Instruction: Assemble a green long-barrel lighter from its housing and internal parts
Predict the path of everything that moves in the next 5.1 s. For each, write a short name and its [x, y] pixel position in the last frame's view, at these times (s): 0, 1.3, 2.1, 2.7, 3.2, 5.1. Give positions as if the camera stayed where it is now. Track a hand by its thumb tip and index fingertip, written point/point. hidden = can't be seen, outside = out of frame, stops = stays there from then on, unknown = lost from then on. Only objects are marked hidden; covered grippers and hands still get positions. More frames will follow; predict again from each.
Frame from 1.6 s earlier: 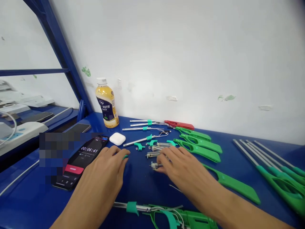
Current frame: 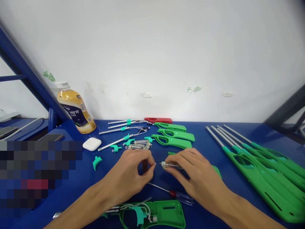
clear gas cartridge: [168, 165] [166, 171] [166, 171] [166, 173] [166, 176] [157, 194]
tiny metal ring: [155, 164] [158, 170] [160, 169] hidden hidden hidden
left hand: [153, 164]/[153, 171] [161, 164]/[159, 168] [163, 169]/[160, 173] [164, 174]/[157, 180] [169, 172]/[158, 181] unknown
right hand: [168, 165]/[166, 165] [167, 170]/[162, 168] [167, 170]/[163, 168] [166, 173]/[164, 171] [167, 177]/[163, 176] [165, 195]/[155, 189]

